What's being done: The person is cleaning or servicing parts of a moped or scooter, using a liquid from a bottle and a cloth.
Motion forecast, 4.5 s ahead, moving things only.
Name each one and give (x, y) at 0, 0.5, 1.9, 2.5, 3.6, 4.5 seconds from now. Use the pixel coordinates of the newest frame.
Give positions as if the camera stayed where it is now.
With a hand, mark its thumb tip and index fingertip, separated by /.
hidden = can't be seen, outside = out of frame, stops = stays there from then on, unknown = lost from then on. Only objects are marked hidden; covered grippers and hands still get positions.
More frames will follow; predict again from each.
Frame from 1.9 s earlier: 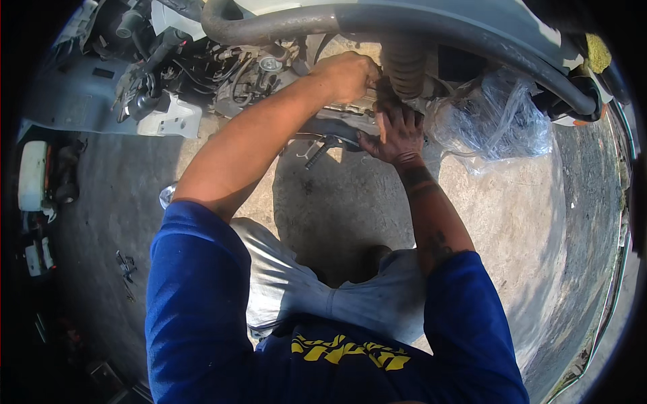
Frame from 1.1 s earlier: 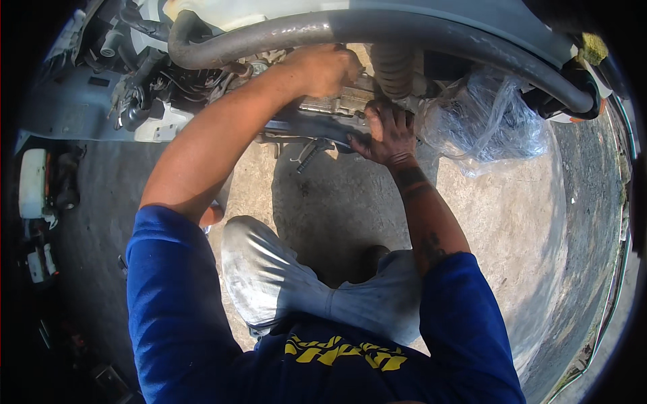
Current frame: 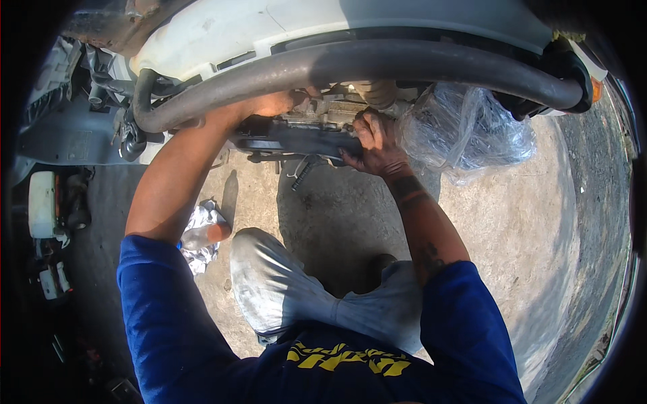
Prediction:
small dark-handled cleaning brush: (311, 96) (337, 94) (320, 112) (356, 114) (343, 121) (301, 151)
left hand: (318, 102)/(329, 97) (309, 112)/(318, 102) (304, 114)/(314, 110) (329, 119)/(343, 110) (324, 119)/(332, 113) (292, 153)/(296, 147)
right hand: (342, 152)/(355, 120) (343, 151)/(355, 120) (346, 148)/(366, 118) (392, 151)/(403, 134) (397, 142)/(410, 109) (408, 144)/(422, 113)

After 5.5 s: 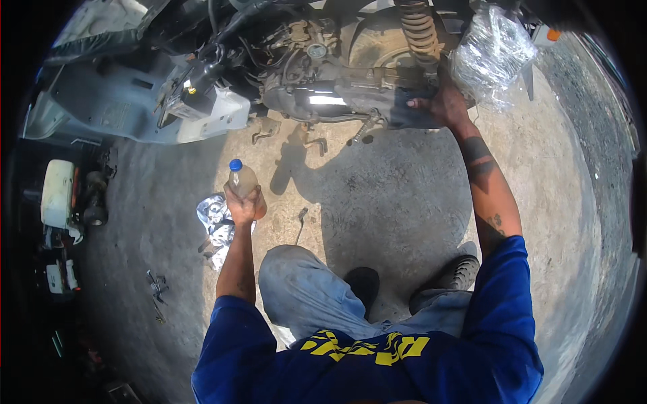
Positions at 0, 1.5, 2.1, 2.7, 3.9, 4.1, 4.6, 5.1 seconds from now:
small dark-handled cleaning brush: (301, 224) (301, 224) (301, 224) (301, 224) (301, 224) (300, 222) (316, 156) (401, 77)
clear plastic bottle with blue cap: (246, 189) (342, 57) (289, 110) (246, 228) stops
left hand: (257, 189)/(236, 180) (366, 58)/(381, 32) (311, 116)/(270, 88) (257, 229)/(231, 227) (301, 247)/(294, 235) (303, 240)/(297, 231) (302, 165)/(304, 158) (387, 87)/(392, 71)
right hand: (410, 103)/(438, 59) (409, 116)/(421, 86) (390, 97)/(404, 73) (399, 104)/(413, 79) (444, 109)/(464, 72) (436, 109)/(457, 77) (432, 125)/(450, 79) (428, 130)/(438, 83)

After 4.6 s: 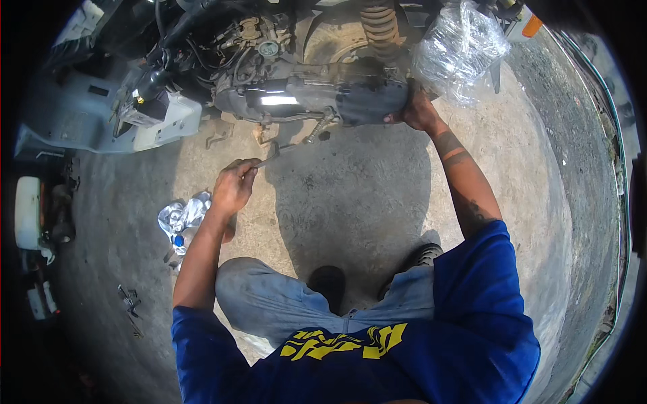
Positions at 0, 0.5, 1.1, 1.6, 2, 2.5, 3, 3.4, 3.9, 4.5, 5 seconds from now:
small dark-handled cleaning brush: (267, 160) (353, 73) (351, 64) hidden hidden hidden hidden hidden hidden hidden hidden
left hand: (254, 170)/(256, 163) (337, 84)/(343, 68) (336, 67)/(332, 63) (381, 79)/(379, 79) (376, 82)/(379, 69) (374, 87)/(374, 80) (368, 86)/(366, 80) (396, 75)/(393, 71) (390, 26)/(386, 23) (351, 82)/(344, 74) (338, 72)/(339, 63)
right hand: (387, 120)/(406, 72) (383, 124)/(394, 76) (381, 123)/(396, 79) (464, 196)/(479, 185) (468, 210)/(483, 202) (468, 213)/(483, 205) unknown

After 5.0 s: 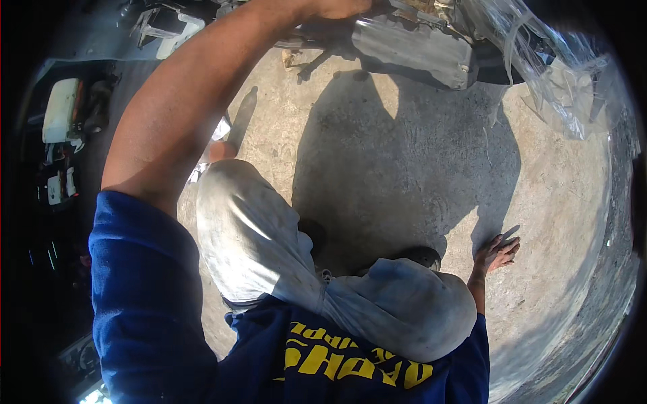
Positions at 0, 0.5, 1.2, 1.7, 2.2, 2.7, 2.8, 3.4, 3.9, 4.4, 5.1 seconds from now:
small dark-handled cleaning brush: hidden outside (406, 8) (387, 3) (294, 130) (262, 189) (248, 206) (248, 206) hidden hidden hidden
white cloth rag: (217, 133) (217, 133) (217, 133) (217, 133) (217, 133) (217, 133) (217, 133) (200, 149) (126, 250) (314, 66) (332, 75)
left hand: outside (333, 16)/(327, 15) outside outside (358, 17)/(362, 15) (258, 201)/(260, 193) (242, 197)/(243, 193) (142, 175)/(146, 175) (64, 251)/(60, 221) (322, 9)/outside outside
right hand: (500, 234)/(519, 237) (501, 235)/(521, 238) (501, 241)/(519, 246) (500, 235)/(519, 238) (506, 237)/(521, 241) (485, 165)/(489, 154) (464, 150)/(465, 138) (217, 127)/(216, 107) (125, 197)/(133, 171) (233, 117)/(200, 128) (286, 80)/(267, 72)

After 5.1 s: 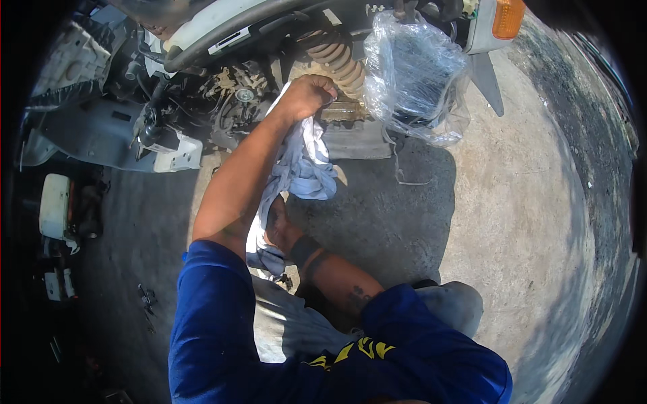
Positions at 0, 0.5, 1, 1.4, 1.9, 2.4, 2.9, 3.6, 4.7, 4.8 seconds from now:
white cloth rag: (301, 170) (314, 168) (305, 164) (314, 166) (316, 171) (312, 169) (315, 177) (308, 171) (319, 184) (319, 184)
left hand: (328, 101)/(334, 94) (339, 111)/(334, 108) (318, 101)/(315, 95) (341, 104)/(335, 101) (339, 116)/(348, 111) (317, 110)/(319, 94) (354, 120)/(353, 110) (311, 111)/(312, 104) (317, 123)/(320, 102) (319, 122)/(319, 98)
right hand: (274, 184)/(257, 180) (293, 177)/(277, 175) (303, 172)/(283, 172) unknown

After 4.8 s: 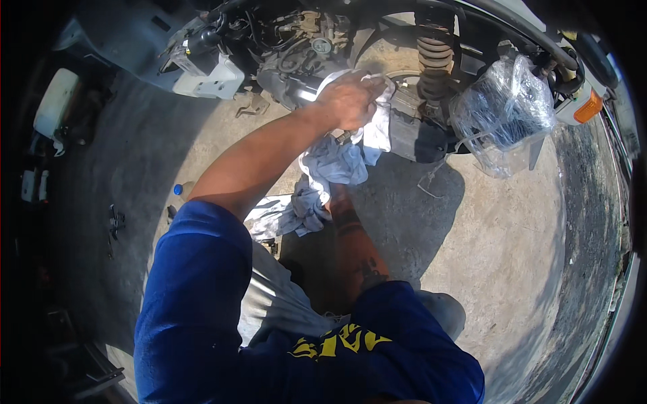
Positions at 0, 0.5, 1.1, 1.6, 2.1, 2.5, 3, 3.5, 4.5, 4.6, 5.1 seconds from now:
white cloth rag: (334, 164) (318, 155) (315, 155) (320, 152) (324, 151) (318, 155) (317, 159) (309, 154) (312, 159) stops
left hand: (378, 106)/(384, 85) (349, 87)/(345, 62) (371, 108)/(339, 83) (380, 100)/(344, 94) (363, 93)/(333, 65) (360, 83)/(350, 72) (355, 115)/(353, 108) (295, 65)/(291, 60) (311, 74)/(295, 58) (294, 77)/(276, 62) (296, 60)/(287, 64)
right hand: (315, 179)/(310, 177) (306, 170)/(302, 168) (306, 150)/(299, 145) (310, 145)/(299, 140) (303, 148)/(289, 145) (293, 155)/(282, 152) (312, 154)/(301, 148) (301, 173)/(295, 164) (320, 160)/(305, 155) (322, 164)/(307, 159) (314, 181)/(307, 174)

